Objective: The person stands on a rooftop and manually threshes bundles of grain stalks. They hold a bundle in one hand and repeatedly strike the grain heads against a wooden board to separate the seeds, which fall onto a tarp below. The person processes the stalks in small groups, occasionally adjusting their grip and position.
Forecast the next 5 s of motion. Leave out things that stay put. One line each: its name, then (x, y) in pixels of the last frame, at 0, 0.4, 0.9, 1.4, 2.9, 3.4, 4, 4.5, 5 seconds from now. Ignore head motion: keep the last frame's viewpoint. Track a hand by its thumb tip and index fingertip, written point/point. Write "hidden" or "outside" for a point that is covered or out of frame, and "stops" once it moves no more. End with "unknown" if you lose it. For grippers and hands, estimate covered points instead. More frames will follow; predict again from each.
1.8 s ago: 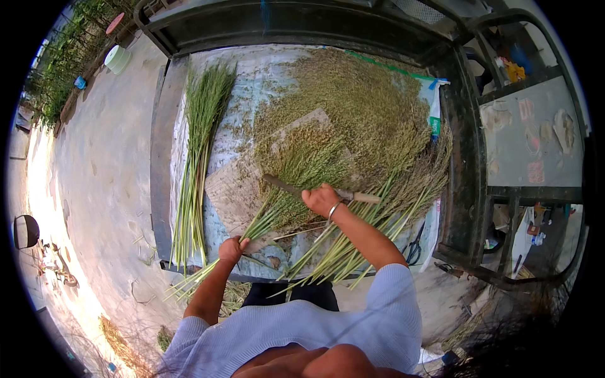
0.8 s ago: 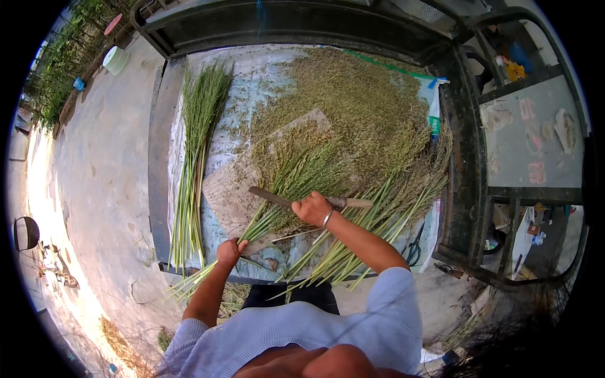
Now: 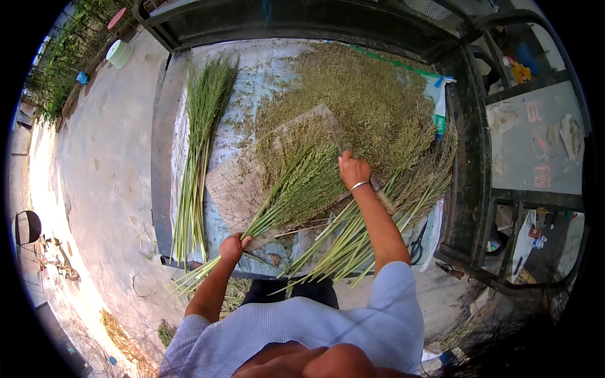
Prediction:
long knife with wooden handle: (354, 170) (370, 165) (372, 178) (366, 187) (293, 215) (376, 172) (348, 169) (386, 179) (326, 245)
small bundle of green grain stalks: (270, 207) (273, 207) (269, 208) (270, 209) (269, 211) (256, 212) (256, 207) (242, 212) (260, 213)
left hand: (251, 237)/(241, 239) (252, 237)/(243, 237) (250, 237)/(242, 238) (250, 239)/(241, 239) (251, 232)/(238, 235) (237, 234)/(225, 237) (236, 231)/(225, 234) (230, 233)/(217, 235) (238, 229)/(239, 215)
right hand: (340, 161)/(345, 159) (349, 156)/(357, 154) (358, 171)/(366, 169) (355, 181)/(362, 181) (282, 214)/(289, 211) (367, 166)/(375, 167) (334, 162)/(341, 161) (378, 170)/(389, 169) (314, 245)/(323, 240)

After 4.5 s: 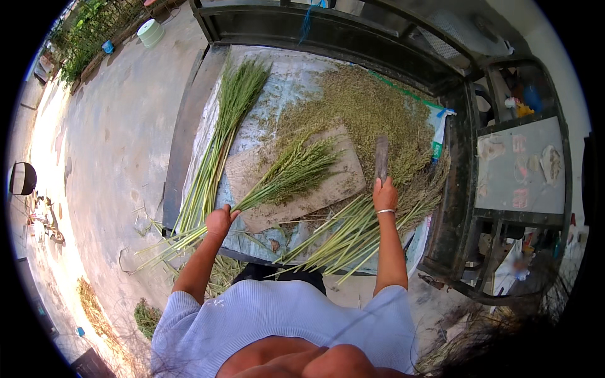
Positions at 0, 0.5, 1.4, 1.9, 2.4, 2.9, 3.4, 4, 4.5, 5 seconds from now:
long knife with wooden handle: (383, 187) (324, 236) (324, 217) (327, 192) (313, 208) (367, 169) (357, 179) (365, 180) (341, 192) (344, 183)
small bundle of green grain stalks: (253, 197) (268, 201) (295, 206) (286, 196) (295, 192) (286, 200) (287, 197) (281, 199) (282, 206) (271, 227)
left hand: (239, 213)/(226, 213) (246, 212)/(250, 199) (286, 226)/(283, 234) (272, 217)/(264, 223) (277, 214)/(271, 229) (271, 218)/(264, 230) (272, 218)/(266, 230) (266, 221)/(258, 232) (264, 233)/(259, 245) (259, 258)/(257, 266)
right hand: (378, 178)/(387, 179) (313, 234)/(322, 231) (317, 214)/(321, 208) (318, 191)/(321, 190) (305, 204)/(314, 203) (356, 161)/(363, 162) (351, 174)/(357, 175) (359, 173)/(366, 175) (334, 187)/(339, 189) (334, 178)/(341, 175)

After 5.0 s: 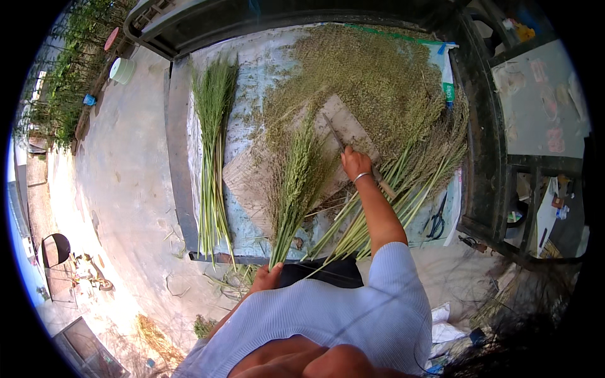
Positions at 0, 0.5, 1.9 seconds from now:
long knife with wooden handle: (354, 158) (353, 154) (372, 228)
small bundle of green grain stalks: (285, 230) (258, 256) (297, 207)
left hand: (280, 265)/(281, 273) (254, 290)/(254, 301) (293, 246)/(295, 252)
right hand: (341, 155)/(348, 150) (342, 149)/(349, 142) (363, 225)/(368, 220)

